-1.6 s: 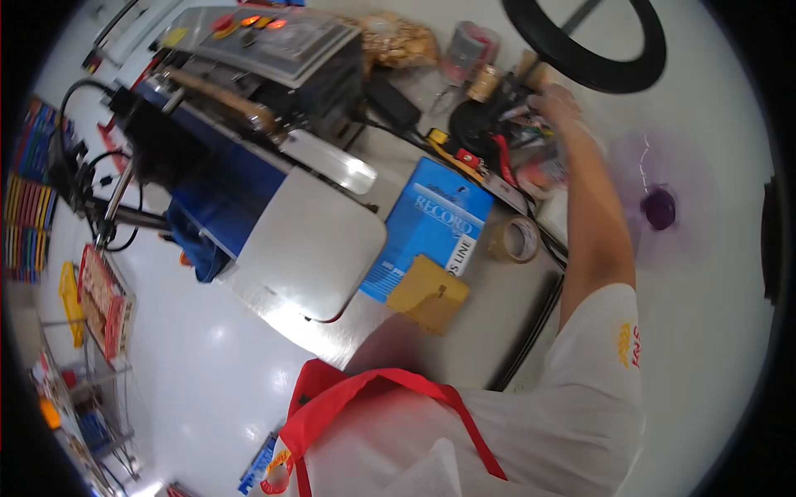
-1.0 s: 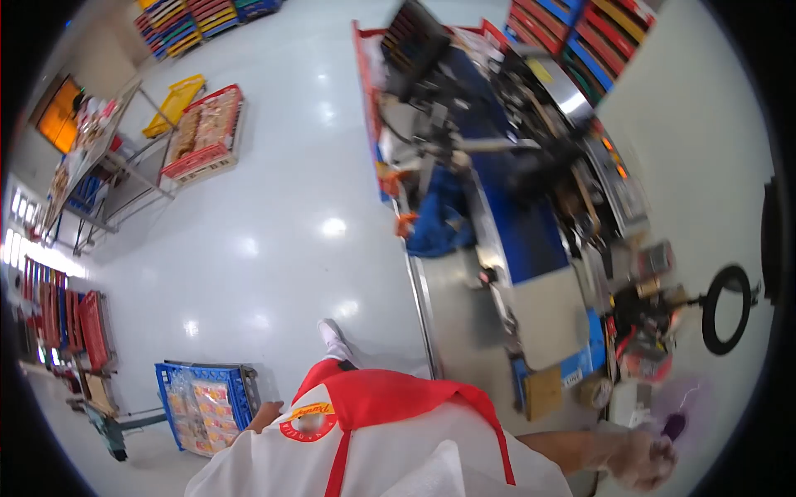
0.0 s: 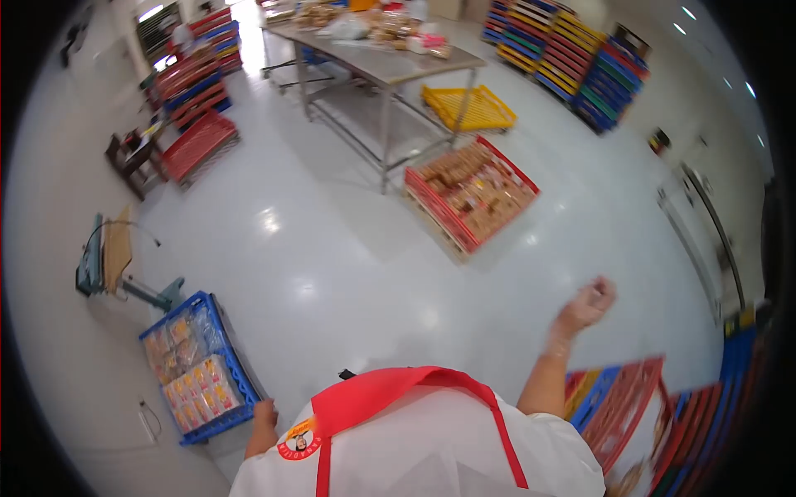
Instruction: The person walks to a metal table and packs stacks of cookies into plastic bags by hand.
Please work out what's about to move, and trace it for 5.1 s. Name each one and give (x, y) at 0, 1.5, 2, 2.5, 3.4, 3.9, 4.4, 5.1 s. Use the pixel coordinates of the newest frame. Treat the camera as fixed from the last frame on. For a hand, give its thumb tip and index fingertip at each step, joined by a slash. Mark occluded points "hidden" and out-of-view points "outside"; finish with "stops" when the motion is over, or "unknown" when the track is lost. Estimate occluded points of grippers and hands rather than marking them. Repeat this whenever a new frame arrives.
left hand: (279, 410)/(275, 402) (242, 130)/(238, 135) (253, 68)/(252, 70) (293, 17)/(294, 18) (300, 19)/(303, 19) (305, 17)/(310, 16) (310, 21)/(313, 20) (301, 28)/(303, 24)
right hand: (588, 288)/(595, 282) (307, 35)/(307, 37) (302, 32)/(303, 33) (292, 29)/(294, 28) (296, 20)/(296, 22) (301, 18)/(302, 18) (296, 31)/(297, 30) (352, 6)/(355, 9)

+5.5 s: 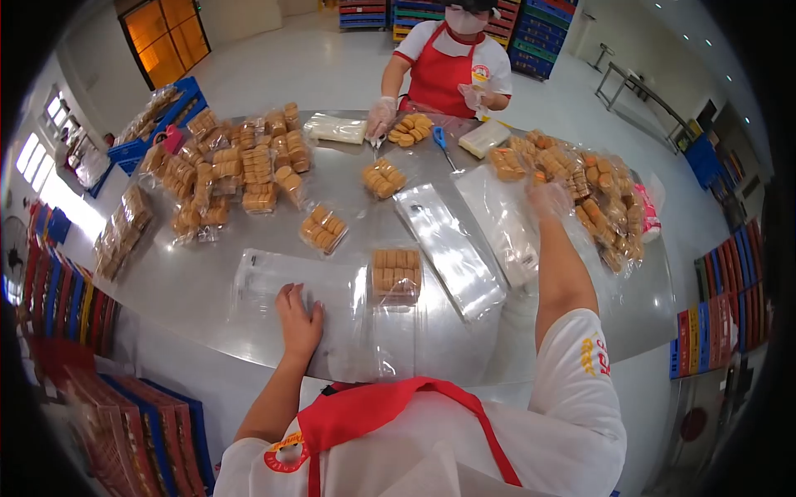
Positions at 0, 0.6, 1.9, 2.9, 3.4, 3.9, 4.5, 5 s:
cookie pack with orange sticker: hidden hidden (315, 380) (307, 401) (303, 399) (310, 389) (339, 366) (394, 378)
left hand: (315, 306)/(299, 285) (317, 307)/(304, 287) (300, 345)/(302, 345) (291, 368)/(287, 371) (283, 375)/(297, 373) (294, 361)/(305, 351) (292, 340)/(318, 315) (338, 393)/(362, 356)
right hand: (534, 174)/(563, 184) (571, 193)/(571, 196) (339, 346)/(340, 344) (318, 369)/(318, 374) (309, 376)/(309, 378) (317, 371)/(319, 365) (363, 344)/(356, 335) (434, 323)/(400, 322)

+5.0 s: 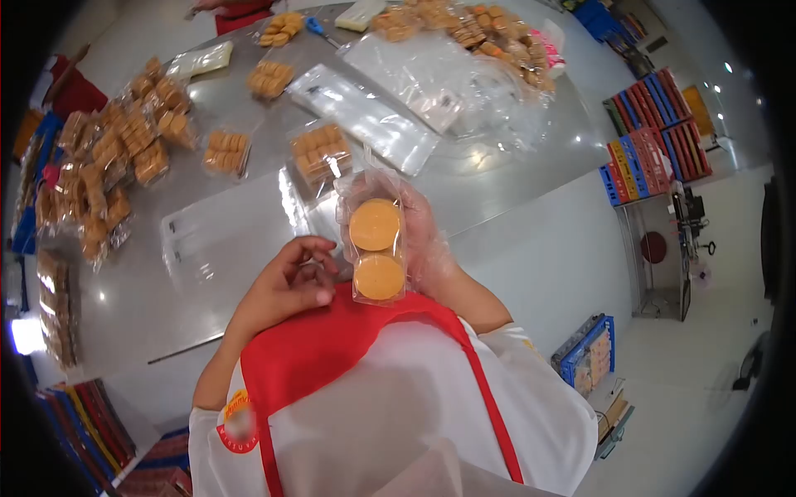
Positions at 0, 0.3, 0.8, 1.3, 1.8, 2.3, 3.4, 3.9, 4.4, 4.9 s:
cookie pack with orange sticker: (377, 248) (354, 207) (248, 203) (231, 173) (253, 191) (270, 179) (297, 248) (317, 293) (291, 244) (301, 218)
left hand: (328, 297)/(330, 245) (300, 264)/(296, 208) (212, 195)/(269, 171) (227, 219)/(205, 158) (272, 261)/(174, 179) (235, 249)/(198, 169) (304, 264)/(265, 200) (301, 267)/(297, 252) (242, 217)/(248, 202) (297, 286)/(235, 259)
right hand: (390, 170)/(354, 183) (389, 140)/(357, 150) (299, 161)/(273, 132) (305, 171)/(288, 124) (320, 194)/(297, 126) (334, 175)/(306, 134) (312, 256)/(302, 184) (316, 253)/(314, 249) (340, 243)/(330, 201) (340, 221)/(328, 140)

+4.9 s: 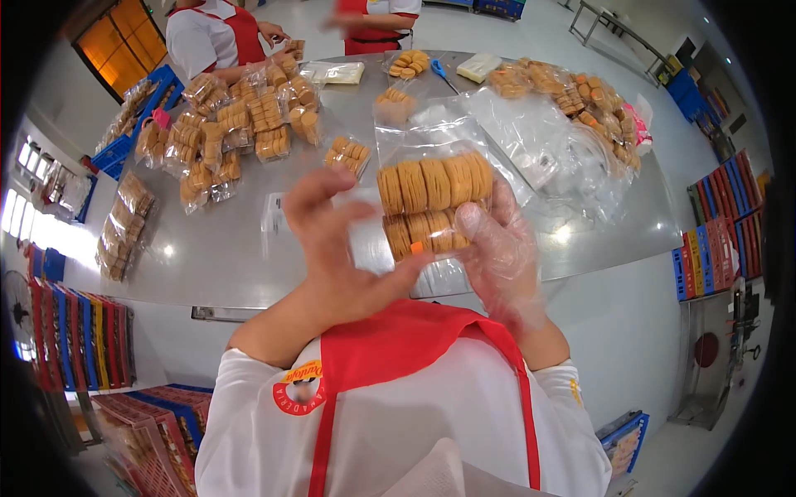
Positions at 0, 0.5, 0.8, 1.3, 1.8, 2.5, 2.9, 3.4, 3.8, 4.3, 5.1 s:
cookie pack with orange sticker: (433, 204) (414, 192) (404, 198) (400, 214) (411, 217) (403, 210) (404, 292) (443, 281) (643, 124) (603, 85) hidden
left hand: (418, 248)/(392, 205) (391, 242)/(395, 232) (383, 247)/(388, 239) (394, 228)/(365, 196) (385, 263)/(381, 187) (386, 280)/(379, 180) (375, 306)/(405, 254) (415, 309)/(438, 241) (395, 241)/(381, 220) (374, 272)/(365, 262) (370, 267)/(369, 264)
right hand: (467, 206)/(461, 158) (433, 201)/(444, 162) (423, 208)/(436, 167) (414, 243)/(427, 175) (432, 226)/(441, 172) (408, 274)/(408, 222) (430, 261)/(426, 245) (462, 277)/(466, 242) (642, 128)/(651, 125) (613, 86)/(612, 79) (511, 89)/(505, 77)

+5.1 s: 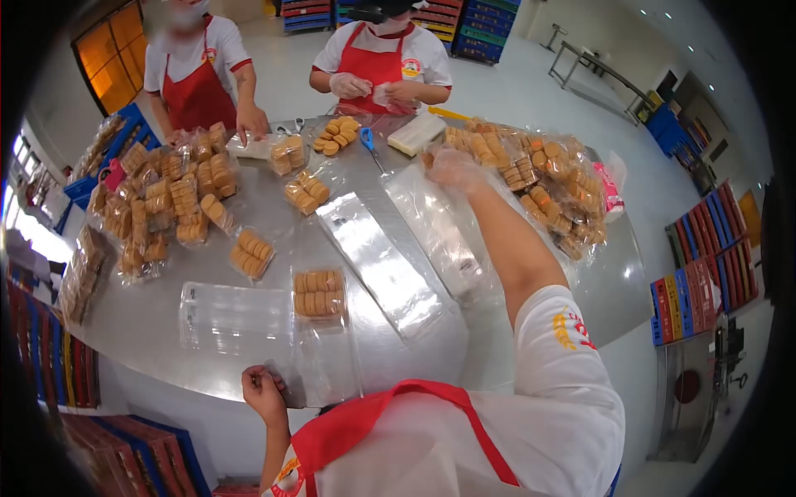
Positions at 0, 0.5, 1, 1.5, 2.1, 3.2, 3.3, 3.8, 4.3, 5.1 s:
cookie pack with orange sticker: (430, 159) (481, 147) (534, 137) hidden hidden hidden hidden hidden hidden hidden
small clear pack of cookies: (252, 253) (252, 253) (252, 253) (252, 253) (252, 253) (194, 280) (167, 330) (213, 388) (226, 397) (229, 372)
left hand: (264, 372)/(262, 369) (269, 377)/(267, 370) (267, 372)/(267, 368) (267, 373)/(263, 371) (269, 373)/(267, 369) (188, 369)/(171, 345) (179, 364)/(148, 323) (171, 364)/(184, 355) (191, 373)/(196, 373) (204, 360)/(205, 356)
right hand: (434, 172)/(432, 155) (420, 148)/(431, 137) (532, 142)/(542, 123) (576, 143)/(582, 135) (479, 132)/(470, 90) (188, 295)/(193, 284) (161, 338)/(159, 323) (182, 365)/(191, 356) (210, 369)/(211, 368) (211, 357)/(209, 359)

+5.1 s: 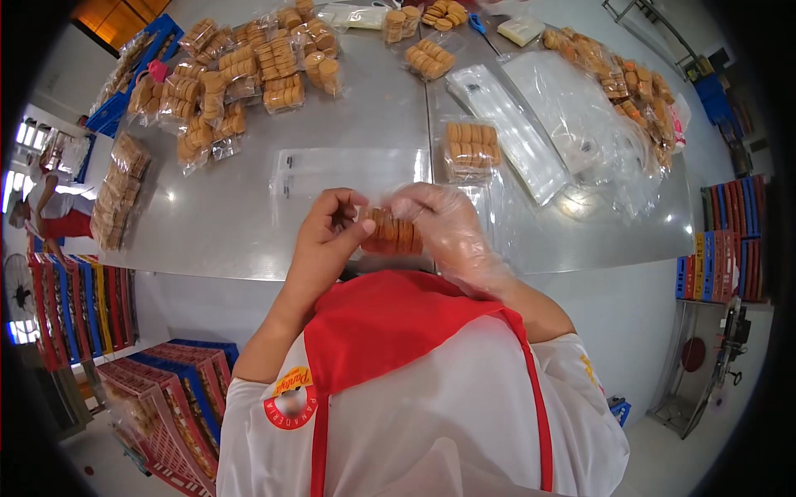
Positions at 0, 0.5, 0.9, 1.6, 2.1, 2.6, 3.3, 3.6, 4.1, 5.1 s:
long clear bag of cookie packs: (471, 148) (471, 148) (471, 148) (471, 148) (476, 153) (479, 183) (403, 147) (365, 147) (428, 111) (475, 72)
small clear pack of cookies: (392, 232) (388, 252) (390, 262) (434, 259) (583, 304) (550, 266) (550, 232) (541, 231) (524, 200) (496, 176)
left hand: (363, 218)/(363, 212) (359, 227)/(365, 222) (360, 240)/(369, 230) (438, 223)/(441, 222) (485, 257)/(500, 248) (575, 99)/(610, 80) outside outside unknown
right hand: (398, 203)/(386, 210) (390, 214)/(386, 218) (401, 233)/(389, 233) (440, 290)/(464, 202) (605, 312)/(602, 284) (570, 272)/(565, 243) (587, 252)/(556, 172) (586, 257)/(550, 175) (557, 213)/(539, 163) (559, 138)/(492, 113)

